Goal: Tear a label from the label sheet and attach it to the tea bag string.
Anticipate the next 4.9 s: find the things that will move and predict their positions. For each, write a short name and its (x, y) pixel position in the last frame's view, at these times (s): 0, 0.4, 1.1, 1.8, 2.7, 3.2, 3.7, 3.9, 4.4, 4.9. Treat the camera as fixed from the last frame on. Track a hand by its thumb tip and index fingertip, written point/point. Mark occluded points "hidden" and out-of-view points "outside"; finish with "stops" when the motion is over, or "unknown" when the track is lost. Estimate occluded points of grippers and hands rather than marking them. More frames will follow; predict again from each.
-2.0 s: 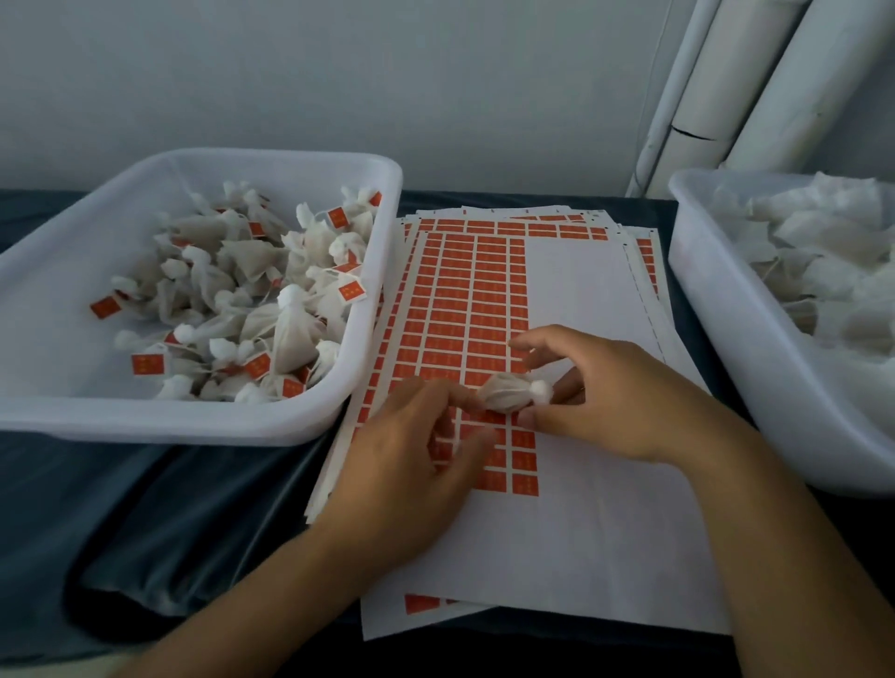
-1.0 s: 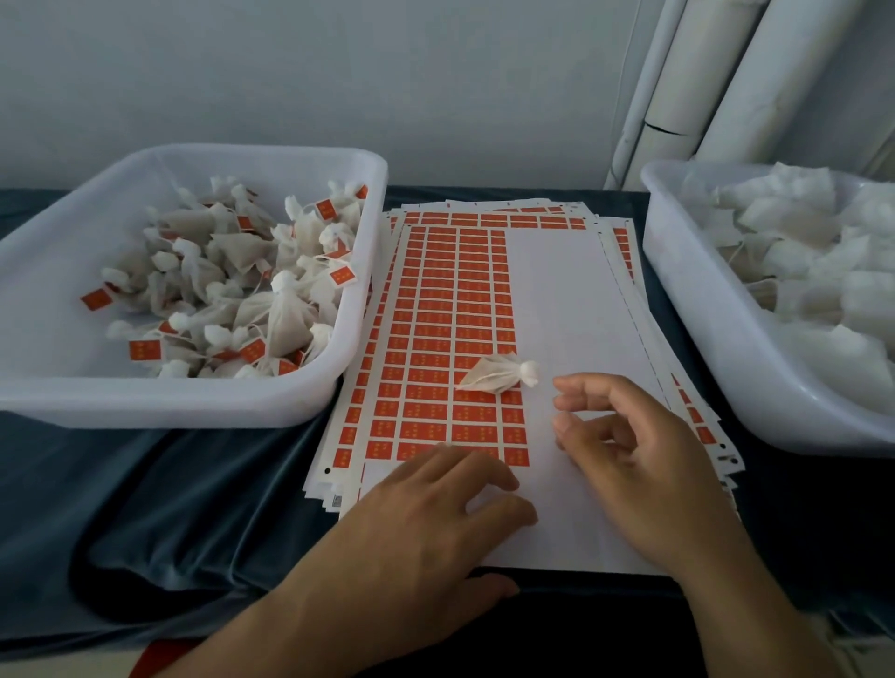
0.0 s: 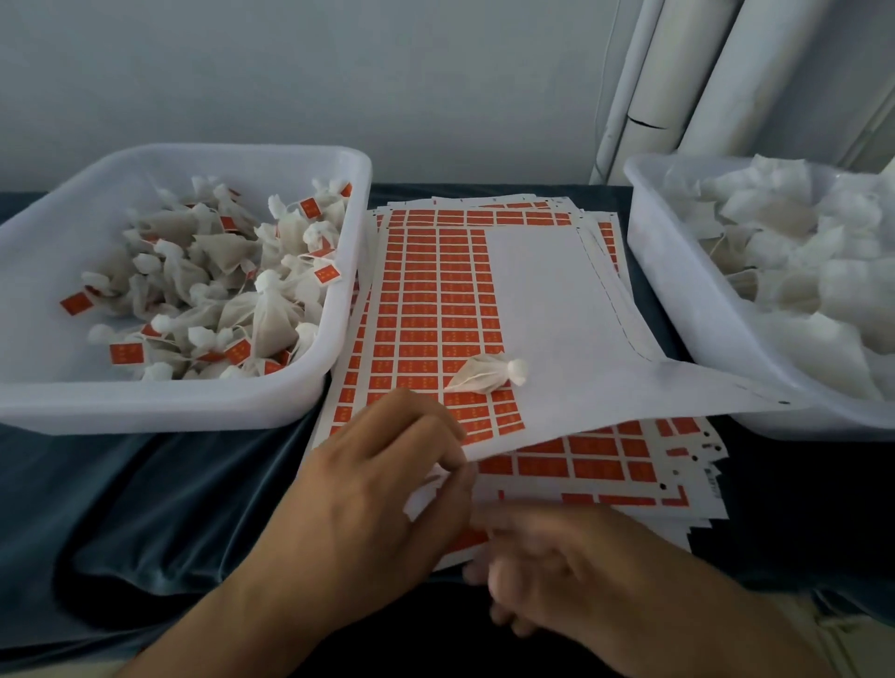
sheet of orange labels: (503, 356) (506, 361) (501, 369) (500, 365) (499, 363) (501, 362) (500, 374) stops
small orange label: (496, 425) (496, 425) hidden hidden hidden (467, 370) (487, 333) (496, 284) (491, 295) (484, 282)
left hand: (475, 466)/(452, 467) (497, 500)/(469, 497) (534, 416)/(526, 399) (531, 415)/(519, 415) (508, 406)/(509, 413) (468, 366)/(464, 385) (489, 312)/(477, 315) (497, 256)/(485, 266) (483, 289)/(479, 292) (476, 279)/(482, 264)
right hand: (455, 575)/(436, 539) (573, 413)/(512, 388) (549, 421)/(548, 384) (546, 427)/(545, 394) (545, 425)/(559, 382) (536, 433)/(544, 400) (569, 378)/(512, 394) (543, 223)/(523, 233) (508, 264)/(496, 282) (498, 272)/(485, 272)

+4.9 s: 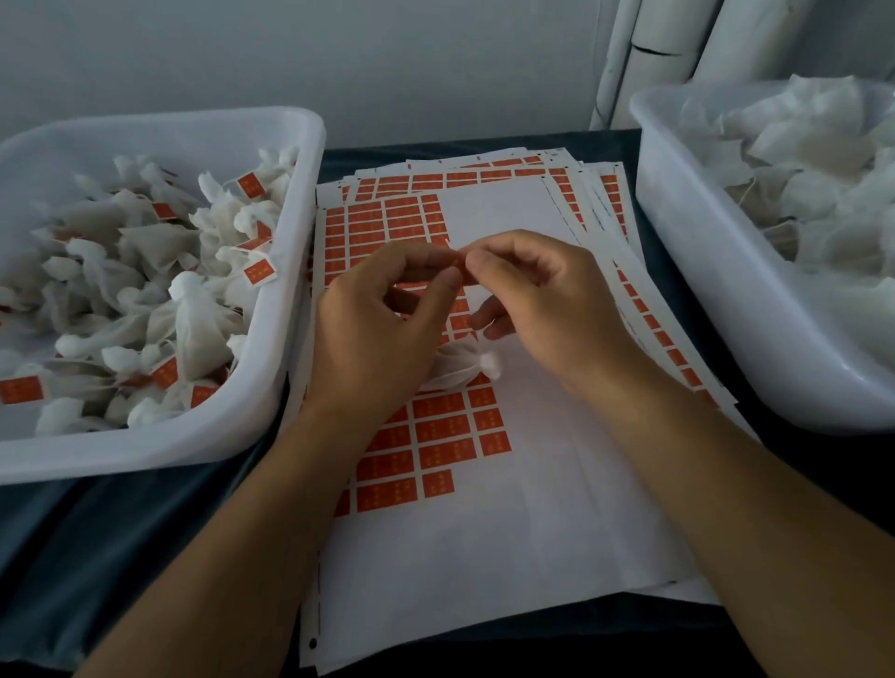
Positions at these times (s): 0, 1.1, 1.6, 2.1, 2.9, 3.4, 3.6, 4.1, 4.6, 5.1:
knotted white tea bag: (460, 365) (460, 365) (460, 359) (467, 360) (474, 363) (462, 348) (464, 361) (462, 380) stops
small orange label: (461, 263) (492, 234) (494, 234) (494, 235) (494, 228) (491, 230) (494, 228) (479, 275) (460, 289) (458, 280)
left hand: (450, 261)/(455, 242) (470, 322)/(476, 333) (496, 365)/(486, 328) (460, 320)/(480, 315) (469, 330)/(500, 314) (455, 279)/(478, 277) (457, 282)/(440, 258) (454, 293)/(479, 278) (464, 309)/(478, 255) (447, 279)/(456, 233)
right hand: (478, 250)/(463, 250) (517, 222)/(509, 226) (521, 223)/(512, 226) (520, 223)/(514, 226) (513, 223)/(516, 222) (508, 225)/(518, 213) (513, 223)/(518, 204) (492, 254)/(495, 231) (465, 281)/(478, 258) (459, 281)/(475, 248)

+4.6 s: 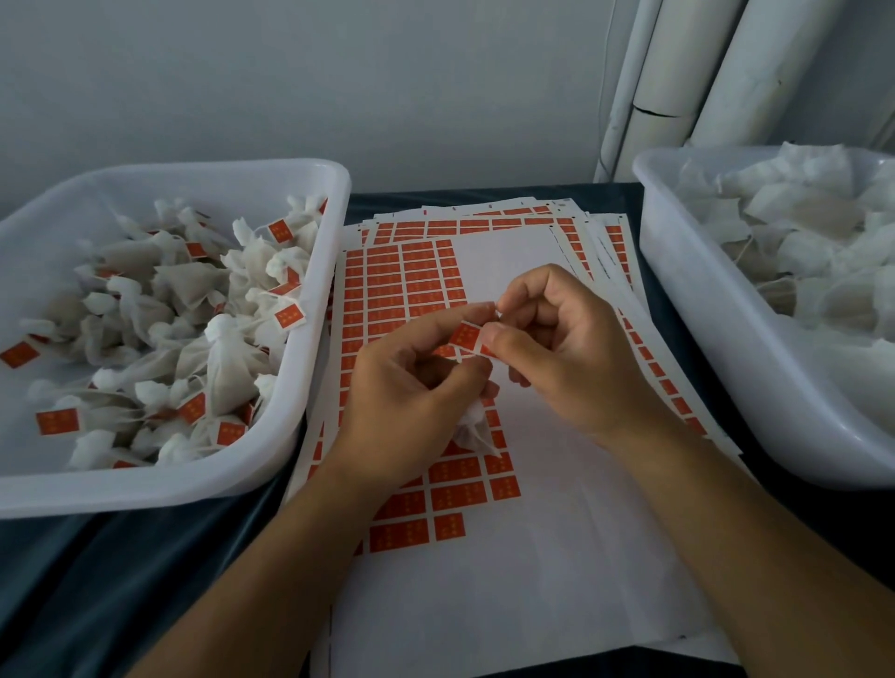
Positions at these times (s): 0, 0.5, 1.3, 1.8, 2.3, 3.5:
knotted white tea bag: (474, 428) (472, 425) (471, 428) (468, 440) (449, 381) (456, 436)
small orange label: (475, 337) (473, 328) (466, 330) (483, 324) (490, 312) (493, 330)
left hand: (479, 356)/(492, 306) (463, 328)/(473, 286) (478, 335)/(472, 287) (494, 344)/(477, 292) (498, 324)/(489, 311) (479, 330)/(477, 330)
right hand: (480, 329)/(493, 309) (474, 330)/(489, 299) (479, 324)/(484, 320) (496, 303)/(495, 295) (506, 291)/(520, 273) (510, 290)/(516, 273)

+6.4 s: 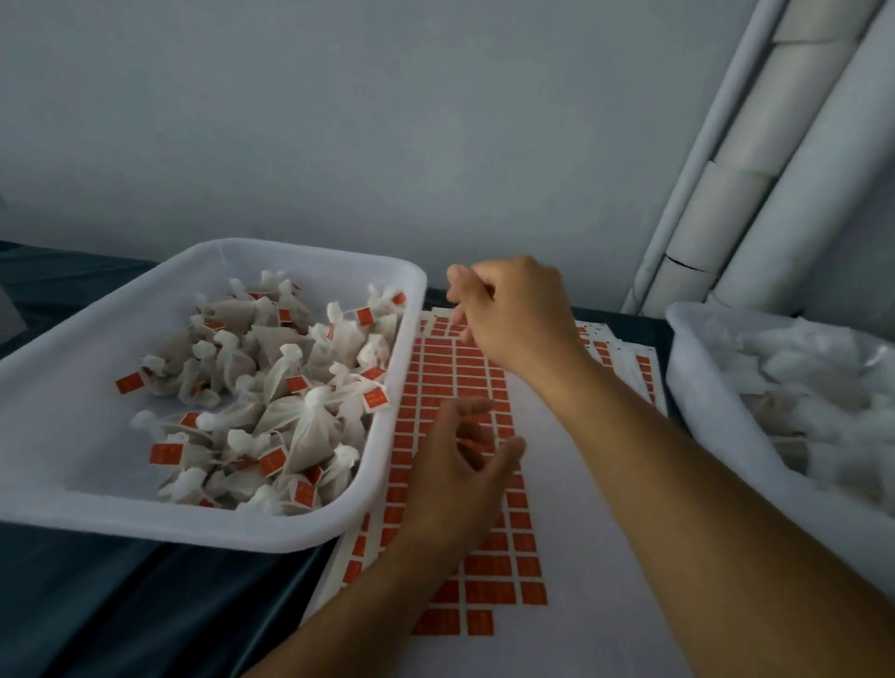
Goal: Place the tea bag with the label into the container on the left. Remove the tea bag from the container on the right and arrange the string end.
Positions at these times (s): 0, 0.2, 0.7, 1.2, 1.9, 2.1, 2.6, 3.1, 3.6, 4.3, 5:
white drawstring tea bag: hidden hidden hidden (794, 415) (801, 347) (752, 321) (499, 427) (506, 438) (499, 454) (475, 463) (488, 465)
left hand: (527, 432)/(501, 406) (519, 432)/(493, 405) (517, 436)/(497, 409) (516, 436)/(497, 410) (517, 429)/(508, 421) (549, 444)/(533, 423) (520, 415)/(512, 396) (515, 426)/(517, 413) (503, 434)/(494, 412) (487, 427)/(528, 442) (477, 421)/(499, 422)
right hand: (453, 262)/(456, 306) (609, 257)/(600, 298) (780, 405)/(794, 396) (793, 427)/(834, 463) (815, 269)/(857, 334) (753, 203)/(736, 295) (534, 340)/(501, 386) (545, 391)/(508, 412) (517, 422)/(521, 438) (520, 421)/(496, 403) (511, 427)/(512, 437)

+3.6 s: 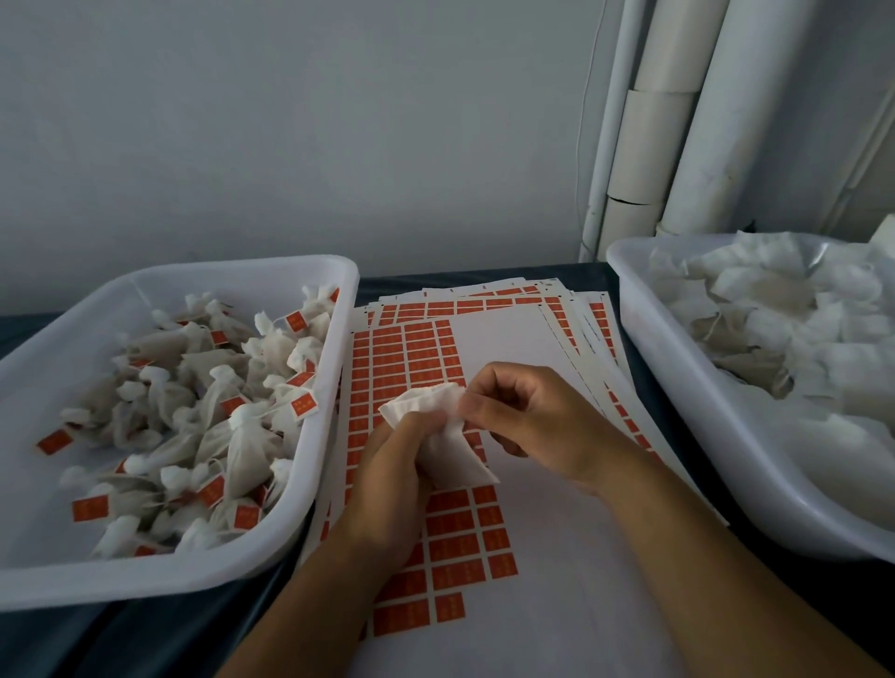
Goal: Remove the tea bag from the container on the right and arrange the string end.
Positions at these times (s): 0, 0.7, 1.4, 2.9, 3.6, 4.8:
white drawstring tea bag: (442, 433) (413, 449) (434, 447) (484, 422) (449, 416) (442, 413)
left hand: (440, 413)/(437, 391) (423, 410)/(462, 417) (417, 405)/(446, 401) (466, 406)/(469, 411) (437, 399)/(477, 420) (473, 428)/(461, 452)
right hand: (451, 398)/(458, 413) (452, 396)/(426, 383) (447, 404)/(451, 414) (515, 331)/(502, 344) (443, 430)/(431, 453) (463, 406)/(457, 435)

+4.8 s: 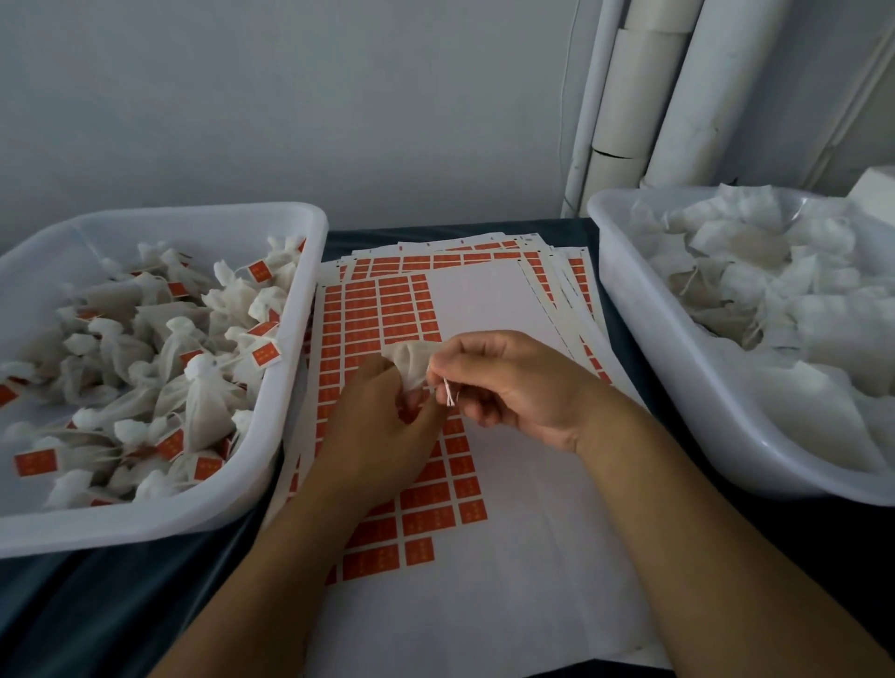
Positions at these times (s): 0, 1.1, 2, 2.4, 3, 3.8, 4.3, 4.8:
white drawstring tea bag: (413, 363) (442, 404) (424, 393) (431, 381) (440, 360) (436, 373) stops
left hand: (445, 380)/(433, 404) (412, 357)/(451, 417) (390, 339)/(442, 368) (393, 330)/(458, 360) (432, 355)/(456, 374) (419, 345)/(424, 351) (430, 356)/(420, 337) (417, 357)/(410, 348)
right hand: (434, 356)/(427, 385) (433, 371)/(435, 366) (419, 398)/(406, 364) (415, 378)/(411, 361) (434, 343)/(428, 339) (441, 334)/(413, 348) (437, 342)/(413, 355) (434, 347)/(418, 363)

